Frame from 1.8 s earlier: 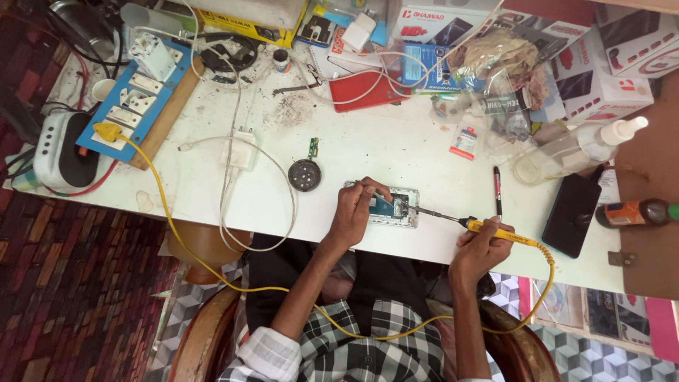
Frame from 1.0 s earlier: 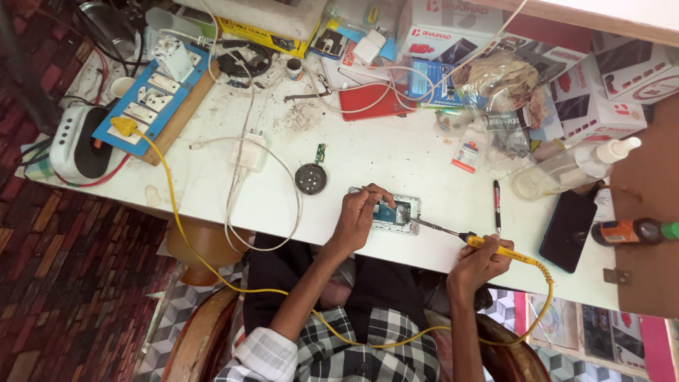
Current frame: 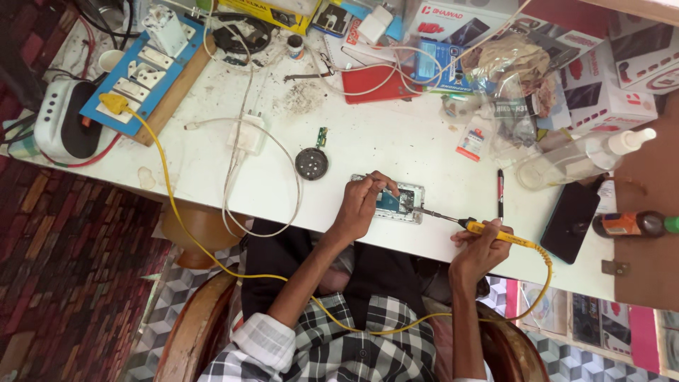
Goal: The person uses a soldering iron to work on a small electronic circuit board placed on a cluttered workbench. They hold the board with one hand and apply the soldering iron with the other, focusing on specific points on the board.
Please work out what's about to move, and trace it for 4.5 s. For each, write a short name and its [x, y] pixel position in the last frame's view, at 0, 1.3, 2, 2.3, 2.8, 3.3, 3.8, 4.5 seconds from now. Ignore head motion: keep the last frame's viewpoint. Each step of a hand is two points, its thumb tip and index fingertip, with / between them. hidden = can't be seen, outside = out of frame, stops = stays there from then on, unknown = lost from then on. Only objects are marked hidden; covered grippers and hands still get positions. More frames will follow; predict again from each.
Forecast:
left hand: [381, 178]/[393, 192] [383, 180]/[393, 194] [383, 182]/[393, 194] [384, 181]/[386, 168] [386, 183]/[376, 151] [380, 178]/[394, 190] [385, 171]/[395, 186] [390, 177]/[401, 183]

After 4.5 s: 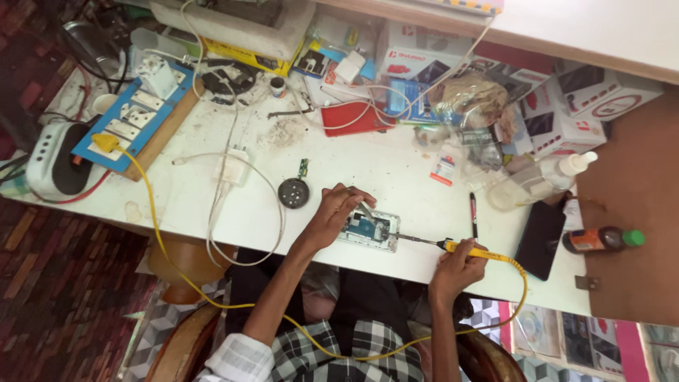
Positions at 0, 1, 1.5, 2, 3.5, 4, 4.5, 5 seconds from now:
thin metal tweezers: [363, 207] [354, 212] [353, 215] stops
left hand: [361, 199]/[373, 206] [349, 196]/[359, 206] [351, 200]/[360, 213] [349, 197]/[360, 209] [343, 204]/[355, 213] stops
right hand: [471, 239]/[462, 245] [470, 232]/[456, 245] [469, 234]/[457, 243] [465, 234]/[454, 246] [459, 232]/[455, 242] stops

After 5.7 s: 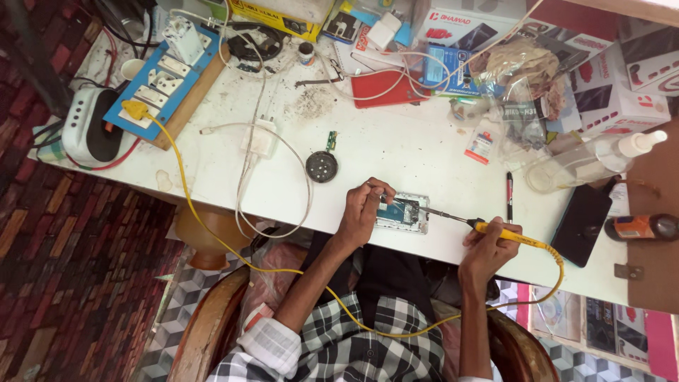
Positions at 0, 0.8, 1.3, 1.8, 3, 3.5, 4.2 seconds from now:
yellow soldering iron: [482, 226] [484, 229] [484, 235] [483, 243] [476, 248] [474, 248] [466, 255]
right hand: [501, 218]/[495, 226] [503, 221]/[497, 231] [503, 225]/[500, 235] [505, 234]/[496, 241] [497, 239]/[489, 246] [495, 240]/[480, 251] [486, 248]/[483, 255]

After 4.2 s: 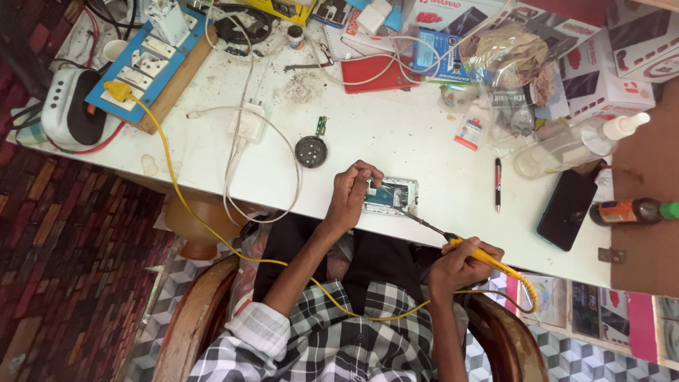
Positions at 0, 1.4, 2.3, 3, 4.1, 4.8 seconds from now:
yellow soldering iron: [457, 243] [445, 242] [395, 235] [380, 236] [373, 237] [403, 255]
right hand: [476, 236]/[474, 243] [449, 234]/[458, 242] [395, 221]/[400, 241] [375, 227]/[383, 246] [367, 233]/[374, 249] [401, 249]/[407, 270]

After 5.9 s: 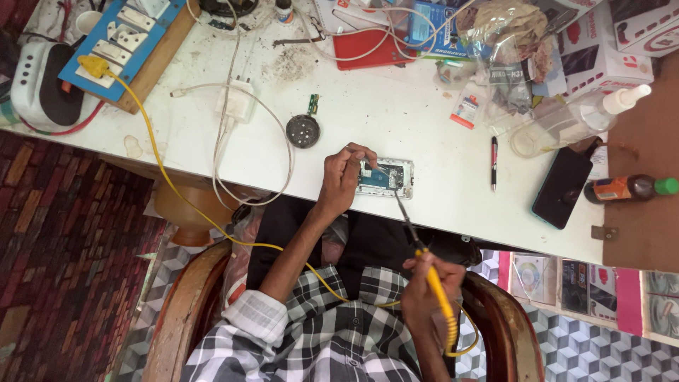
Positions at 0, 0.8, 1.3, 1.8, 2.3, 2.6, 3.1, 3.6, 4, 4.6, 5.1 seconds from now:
yellow soldering iron: [422, 256] [477, 199] [475, 206] [470, 204] [467, 195] [473, 196] [467, 199] [472, 193] [475, 184] stops
right hand: [427, 252]/[434, 260] [500, 189]/[485, 201] [496, 200]/[487, 208] [492, 197]/[479, 206] [488, 187]/[476, 196] [495, 189]/[489, 193] [484, 194]/[485, 193] [494, 185]/[490, 186] [497, 176]/[491, 179] stops

